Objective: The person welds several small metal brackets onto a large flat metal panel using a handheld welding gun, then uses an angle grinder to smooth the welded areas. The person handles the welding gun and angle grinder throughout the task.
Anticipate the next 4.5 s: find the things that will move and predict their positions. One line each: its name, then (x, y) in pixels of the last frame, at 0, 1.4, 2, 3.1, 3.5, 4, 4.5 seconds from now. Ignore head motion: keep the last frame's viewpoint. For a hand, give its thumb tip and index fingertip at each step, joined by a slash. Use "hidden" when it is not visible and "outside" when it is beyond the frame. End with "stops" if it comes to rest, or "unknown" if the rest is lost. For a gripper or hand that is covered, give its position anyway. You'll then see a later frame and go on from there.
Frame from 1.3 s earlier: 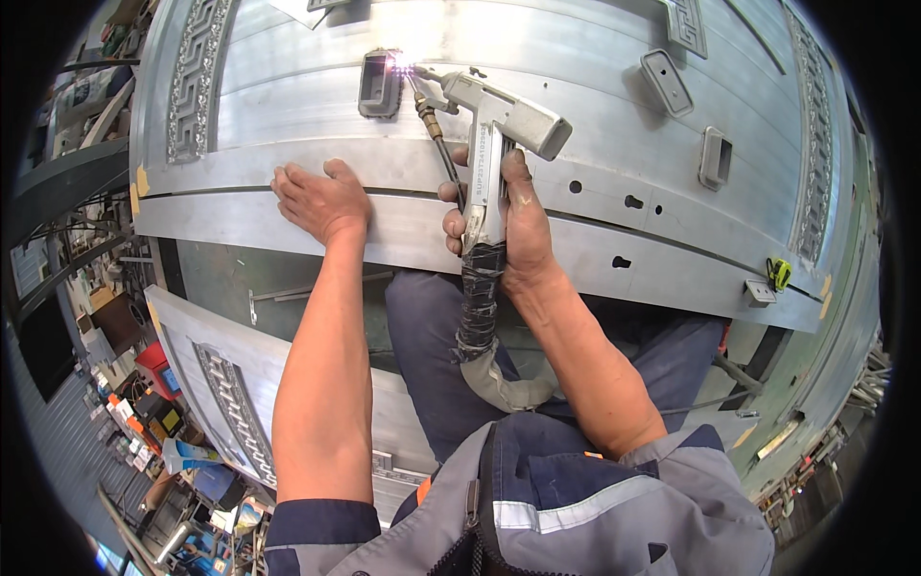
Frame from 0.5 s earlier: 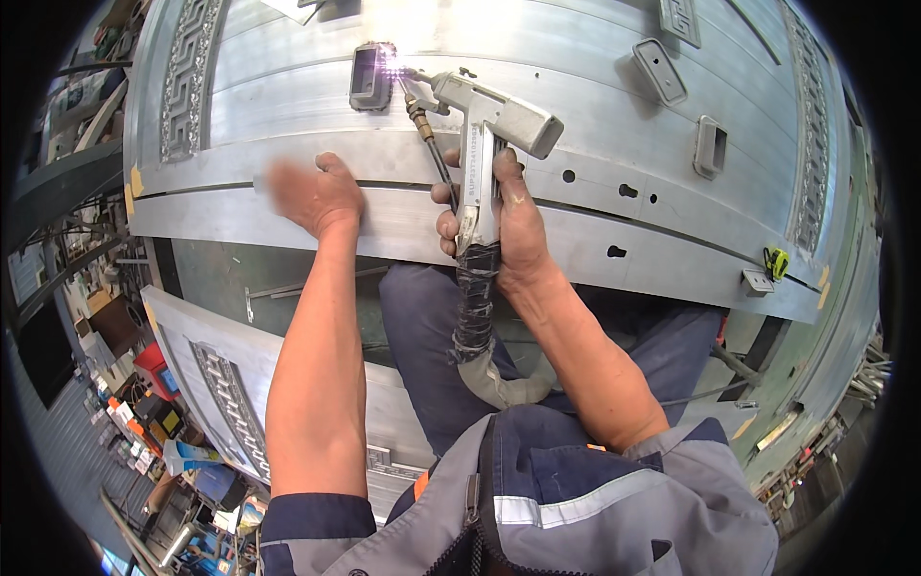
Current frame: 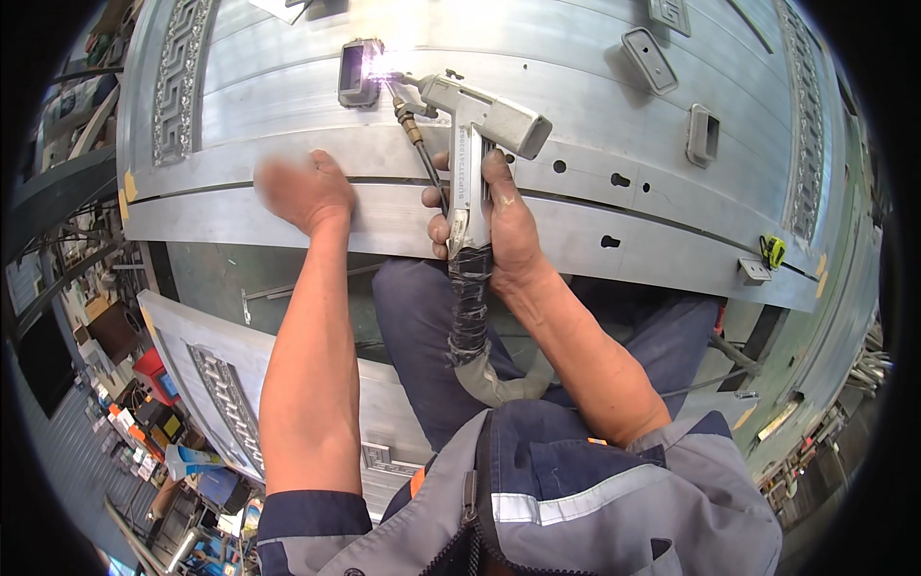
silver handheld welding gun: (468, 145) (483, 140) (475, 117) (468, 135) (467, 145) (466, 156) (465, 164)
right hand: (503, 149)/(437, 162) (517, 144)/(451, 156) (508, 117)/(446, 136) (503, 136)/(440, 153) (500, 146)/(438, 163) (498, 156)/(440, 174) (498, 164)/(436, 181)

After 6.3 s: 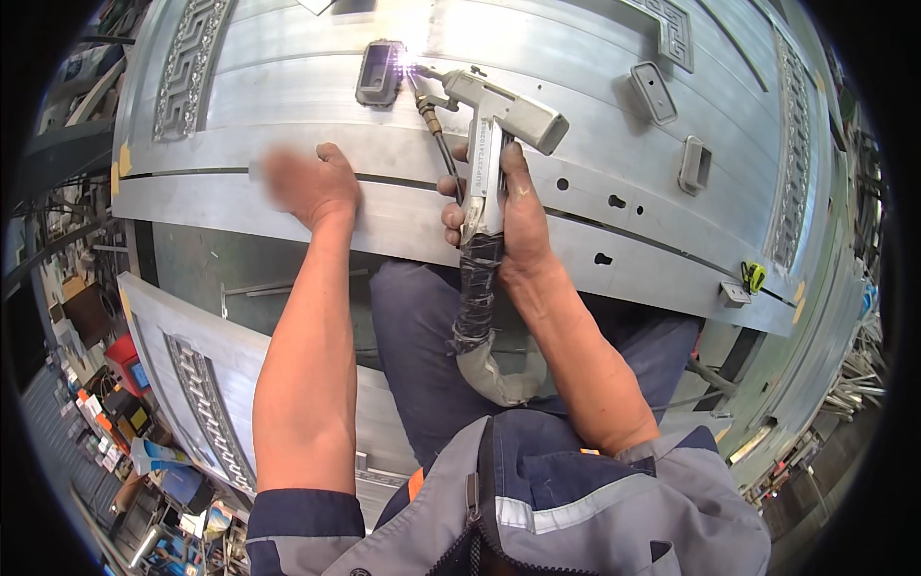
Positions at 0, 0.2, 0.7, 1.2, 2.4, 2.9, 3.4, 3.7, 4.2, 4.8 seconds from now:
silver handheld welding gun: (486, 141) (486, 146) (481, 157) (478, 170) (616, 139) (625, 122) (630, 123) (630, 123) (624, 134) (637, 137)
left hand: (321, 147)/(284, 150) (321, 146)/(283, 149) (319, 145)/(277, 146) (318, 143)/(276, 145) (283, 163)/(249, 164) (303, 158)/(266, 156) (333, 148)/(288, 146) (341, 142)/(291, 142) (340, 137)/(293, 138) (312, 124)/(280, 129)
right hand: (521, 142)/(458, 154) (518, 146)/(458, 160) (513, 158)/(452, 172) (510, 171)/(449, 185) (645, 150)/(577, 127) (622, 149)/(623, 162) (457, 113)/(457, 72) (420, 109)/(422, 64) (594, 235)/(621, 189) (599, 358)/(608, 352)

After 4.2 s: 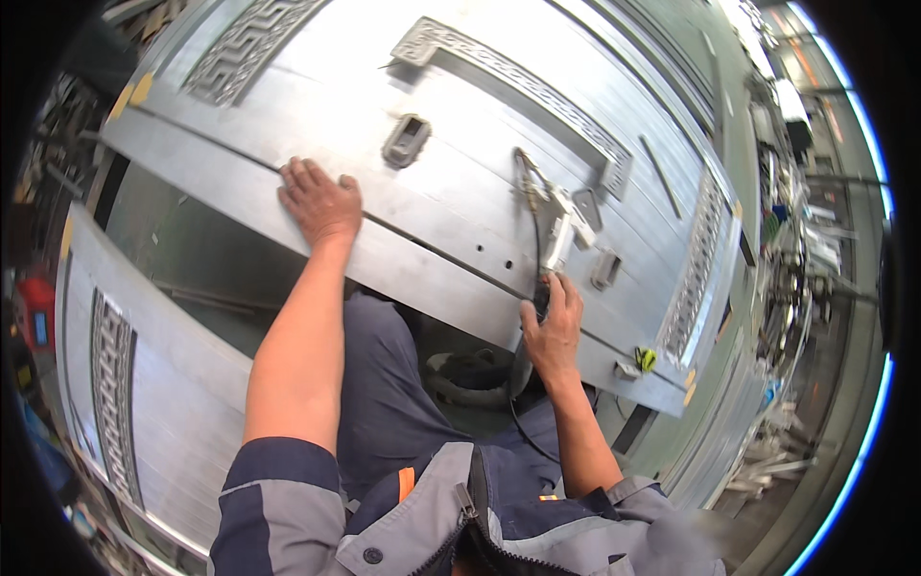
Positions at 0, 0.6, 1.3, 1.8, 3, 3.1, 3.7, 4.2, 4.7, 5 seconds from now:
red angle grinder: hidden (587, 419) (587, 419) (587, 419) (587, 419) (587, 419) (591, 429) (594, 437) (754, 454) (752, 455)
left hand: (340, 177)/(303, 159) (315, 156)/(286, 147) (318, 231)/(309, 216) (369, 312)/(358, 276) (615, 398)/(637, 390) (614, 396)/(635, 389) (609, 405)/(620, 397) (613, 405)/(630, 396) (665, 419)/(655, 403) (760, 421)/(742, 430)
right hand: (525, 306)/(551, 274) (509, 417)/(517, 412) (564, 377)/(562, 375) (581, 406)/(598, 401) (617, 408)/(615, 409) (603, 397)/(599, 400) (571, 398)/(569, 406) (616, 431)/(608, 436) (760, 486)/(751, 488) (745, 528)/(728, 534)

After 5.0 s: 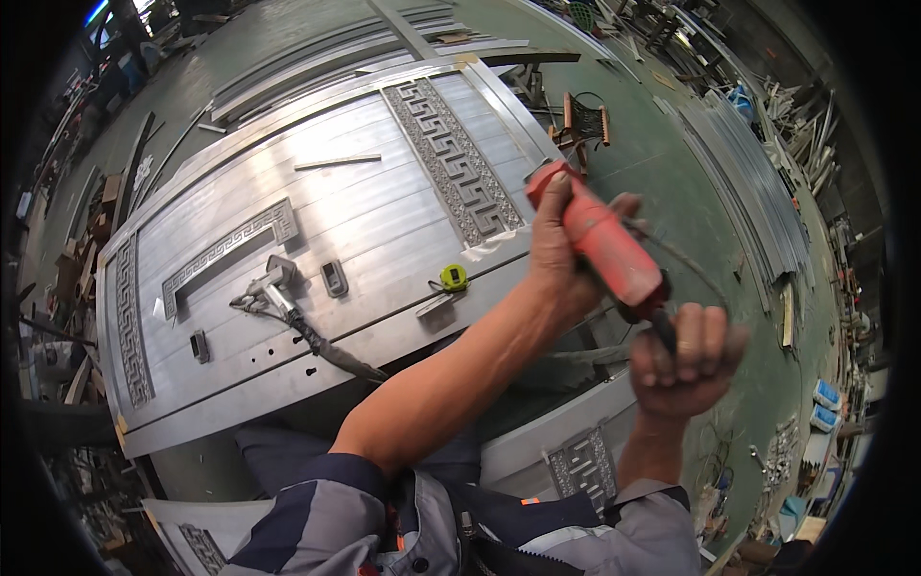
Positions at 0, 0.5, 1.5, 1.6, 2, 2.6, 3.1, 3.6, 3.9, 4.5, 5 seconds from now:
red angle grinder: (593, 233) (311, 421) (196, 363) (200, 359) (209, 327) (211, 325) (207, 334) (212, 331) stops
left hand: (563, 186)/(599, 210) (328, 436)/(362, 388) (263, 396)/(257, 369) (267, 383)/(263, 361) (222, 314)/(244, 302) (219, 308)/(239, 295) (218, 319)/(236, 302) (221, 312)/(242, 298) (221, 316)/(243, 301) (229, 317)/(245, 305) (229, 316)/(246, 306)
right hand: (747, 314)/(712, 362) (486, 352)/(449, 364) (214, 329)/(229, 332) (215, 332)/(228, 329) (235, 322)/(238, 304) (236, 315)/(237, 300) (239, 325)/(235, 308) stops

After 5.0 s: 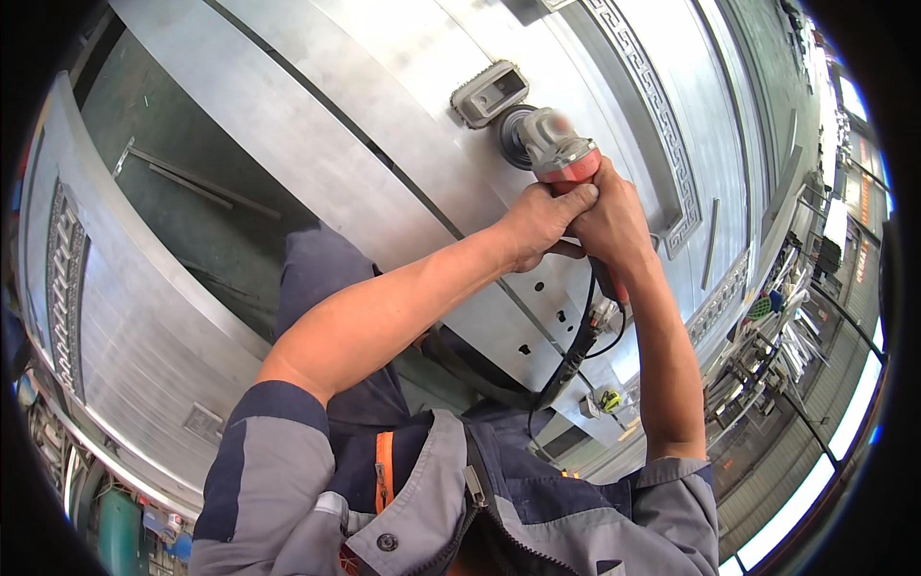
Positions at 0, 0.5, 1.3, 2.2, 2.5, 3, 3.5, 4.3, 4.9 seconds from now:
red angle grinder: (578, 194) (576, 197) (577, 193) (571, 187) (572, 191) (590, 179) (586, 137) (617, 140) (403, 191)
left hand: (594, 188)/(594, 191) (594, 187)/(592, 189) (594, 186)/(592, 184) (588, 180)/(594, 185) (590, 188)/(594, 191) (606, 175)/(605, 180) (586, 130)/(584, 129) (615, 143)/(601, 128) (438, 301)/(384, 182)
right hand: (561, 195)/(581, 173) (559, 196)/(580, 173) (562, 198)/(583, 173) (564, 201)/(585, 176) (561, 207)/(583, 182) (578, 187)/(600, 163) (579, 136)/(597, 126) (591, 137)/(625, 126) (380, 158)/(409, 137)

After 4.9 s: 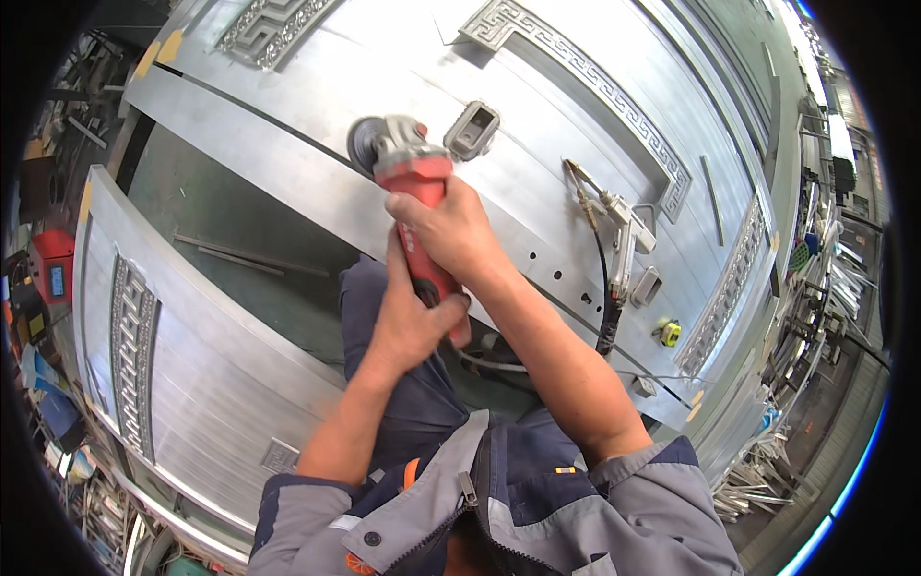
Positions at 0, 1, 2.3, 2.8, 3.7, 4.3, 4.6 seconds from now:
red angle grinder: (420, 219) (504, 201) (403, 185) (423, 135) (630, 369) (635, 318) (625, 310)
left hand: (464, 295)/(405, 216) (552, 265)/(485, 212) (393, 251)/(385, 183) (412, 188)/(415, 130) (570, 431)/(593, 383) (558, 378)/(586, 347) (546, 409)/(569, 382)
right hand: (398, 198)/(416, 179) (478, 182)/(499, 195) (392, 161)/(411, 162) (412, 103)/(441, 119) (634, 357)/(638, 356) (630, 320)/(645, 318) (618, 315)/(633, 313)

